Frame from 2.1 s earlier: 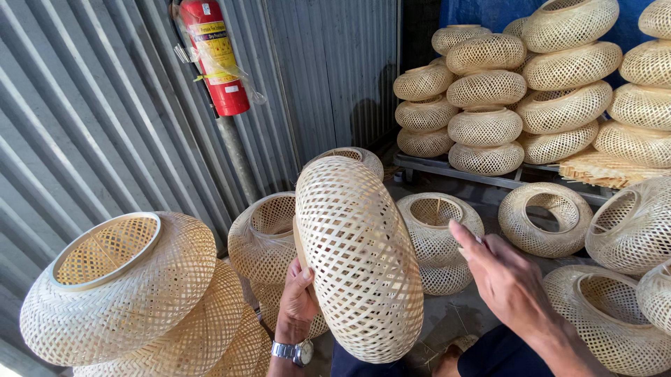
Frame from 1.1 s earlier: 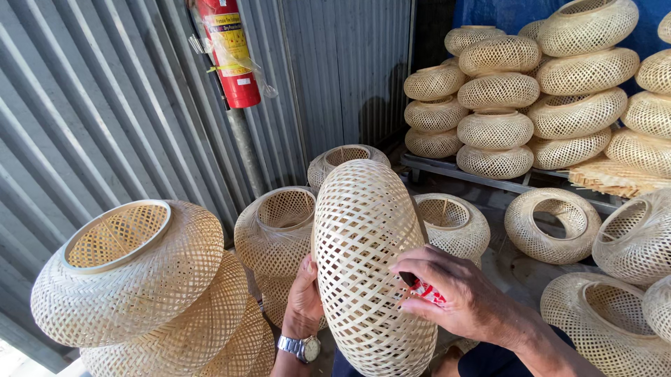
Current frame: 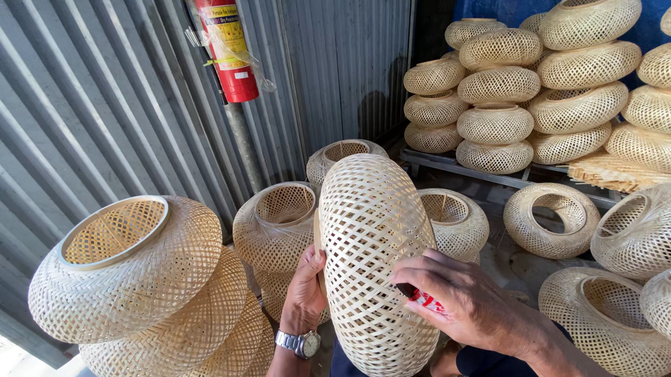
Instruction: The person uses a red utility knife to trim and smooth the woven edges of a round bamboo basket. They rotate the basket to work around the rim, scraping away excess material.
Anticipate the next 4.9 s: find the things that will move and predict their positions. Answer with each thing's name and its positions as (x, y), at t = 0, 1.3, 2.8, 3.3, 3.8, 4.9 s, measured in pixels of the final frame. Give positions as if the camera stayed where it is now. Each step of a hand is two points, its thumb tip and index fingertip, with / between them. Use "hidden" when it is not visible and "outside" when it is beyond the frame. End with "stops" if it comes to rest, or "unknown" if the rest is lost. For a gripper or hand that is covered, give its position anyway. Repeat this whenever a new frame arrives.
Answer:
round woven bamboo basket: (377, 265) (374, 261) (367, 245) (368, 246) (366, 247) (364, 250)
red and white utility knife: (428, 302) (439, 290) (459, 287) (459, 294) (458, 294) (430, 284)
right hand: (403, 310)/(397, 278) (408, 298)/(415, 262) (424, 288)/(429, 254) (437, 303)/(436, 264) (427, 297)/(435, 265) (402, 292)/(405, 261)

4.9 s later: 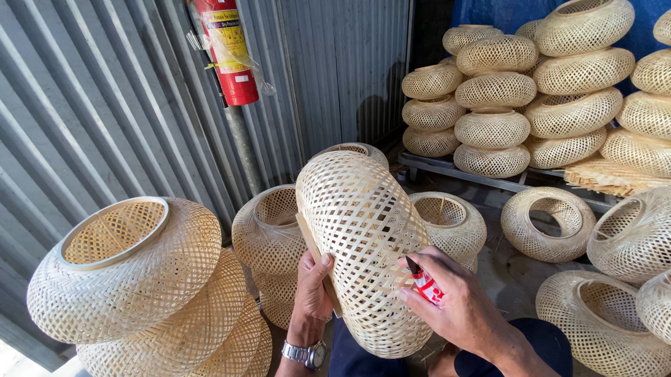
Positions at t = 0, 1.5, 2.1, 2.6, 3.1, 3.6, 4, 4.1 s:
round woven bamboo basket: (364, 253) (376, 263) (368, 258) (365, 261) (363, 247) (363, 248) (350, 244) (349, 243)
red and white utility knife: (429, 287) (424, 269) (445, 269) (460, 284) (432, 293) (451, 297) (429, 293) (427, 295)
left hand: (328, 257)/(338, 239) (337, 267)/(347, 249) (327, 269)/(346, 254) (319, 243)/(330, 235) (337, 248)/(337, 232) (340, 247)/(339, 231) (346, 254)/(338, 236) (347, 254)/(338, 237)
right hand: (401, 295)/(405, 264) (412, 277)/(400, 251) (422, 290)/(426, 235) (424, 295)/(433, 246) (403, 300)/(410, 257) (415, 300)/(422, 259) (402, 298)/(405, 256) (402, 298)/(403, 257)

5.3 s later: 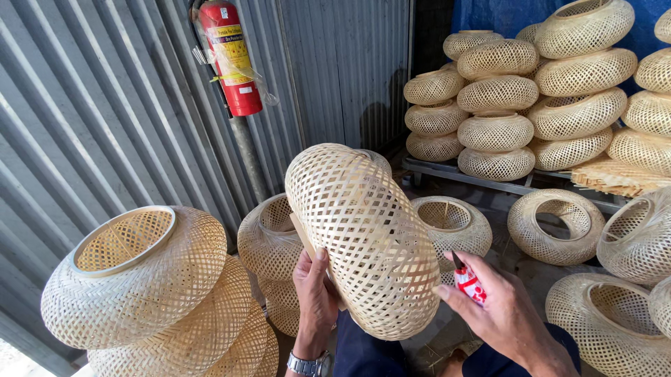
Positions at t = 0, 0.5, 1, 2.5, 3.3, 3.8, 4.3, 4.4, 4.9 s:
round woven bamboo basket: (363, 242) (373, 250) (386, 261) (368, 256) (368, 255) (369, 263) (379, 245) stops
red and white utility knife: (470, 285) (439, 290) (428, 291) (435, 285) (445, 262) (453, 286) (481, 287) (480, 284) (461, 278)
left hand: (321, 250)/(326, 239) (335, 246)/(343, 236) (344, 241)/(354, 237) (335, 248)/(342, 238) (347, 269)/(349, 256) (299, 240)/(328, 233) (329, 232)/(343, 226) stops
right hand: (444, 289)/(448, 253) (413, 299)/(405, 262) (408, 302)/(395, 271) (408, 286)/(417, 260) (414, 279)/(435, 228) (418, 306)/(439, 245) (454, 290)/(459, 249) (449, 287)/(454, 244) (432, 281)/(433, 243)

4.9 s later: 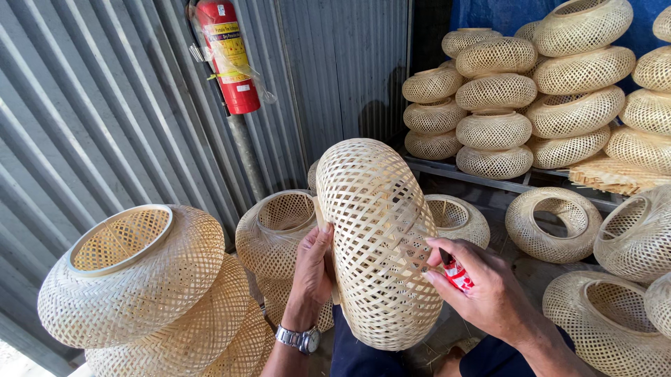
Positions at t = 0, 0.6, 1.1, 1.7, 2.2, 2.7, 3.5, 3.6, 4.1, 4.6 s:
round woven bamboo basket: (379, 244) (372, 241) (377, 251) (378, 253) (370, 257) (372, 261) (359, 247) (360, 246) (361, 240) (364, 236)
red and white utility knife: (458, 275) (440, 275) (444, 271) (446, 279) (449, 267) (461, 286) (435, 280) (437, 278) (444, 290) (470, 273)
left hand: (326, 225)/(340, 224) (344, 234)/(346, 218) (347, 238)/(353, 226) (351, 248)/(353, 232) (350, 269)/(353, 259) (307, 237)/(339, 230) (328, 234)/(343, 222) (329, 235)/(344, 222) (327, 234)/(342, 223) (343, 240)/(348, 226)
right hand: (430, 278)/(430, 240) (409, 281)/(410, 243) (420, 279)/(408, 245) (421, 284)/(418, 249) (412, 284)/(436, 229) (427, 301)/(448, 247) (413, 280)/(421, 247) (413, 279)/(423, 247) (420, 284)/(429, 262) (434, 278)/(452, 241)

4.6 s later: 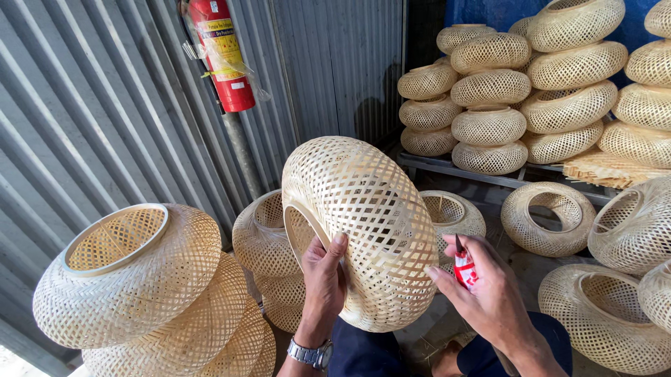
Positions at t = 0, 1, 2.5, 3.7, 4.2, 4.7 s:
round woven bamboo basket: (360, 234) (362, 247) (341, 247) (335, 249) stops
red and white utility knife: (465, 269) (428, 262) (413, 257) hidden (413, 253) (421, 256)
left hand: (339, 238)/(343, 224) (361, 248)/(363, 241) (383, 256)/(370, 237) (369, 256)/(355, 234) (370, 261)/(361, 242) (371, 262)/(361, 243)
right hand: (430, 275)/(447, 238) (408, 284)/(401, 246) (411, 271)/(398, 221) (460, 240)/(455, 211) (413, 265)/(404, 218) (413, 267)/(391, 240)

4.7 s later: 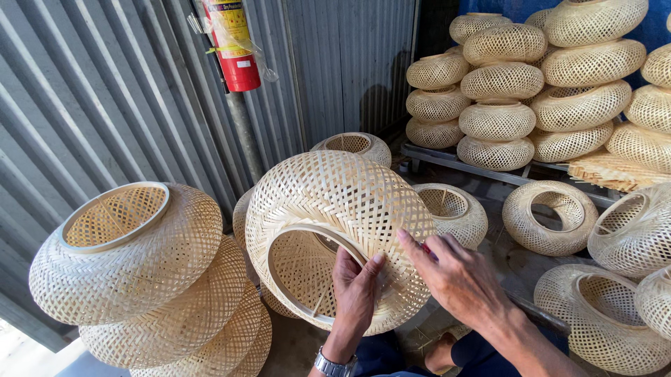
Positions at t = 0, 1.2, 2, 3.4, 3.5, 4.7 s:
round woven bamboo basket: (341, 243) (356, 239) (354, 226) (377, 250) (380, 247) (373, 247)
red and white utility knife: (430, 252) (457, 247) (469, 334) (467, 314) (491, 314) (487, 274)
left hand: (378, 256)/(368, 235) (318, 220)/(332, 217) (332, 194)/(334, 196) (396, 242)/(385, 225) (396, 240)/(385, 224) (413, 271)/(401, 247)
right hand: (421, 263)/(399, 234) (424, 266)/(451, 206) (470, 305)/(456, 302) (436, 311)/(485, 272) (463, 306)/(494, 272) (460, 277)/(466, 234)

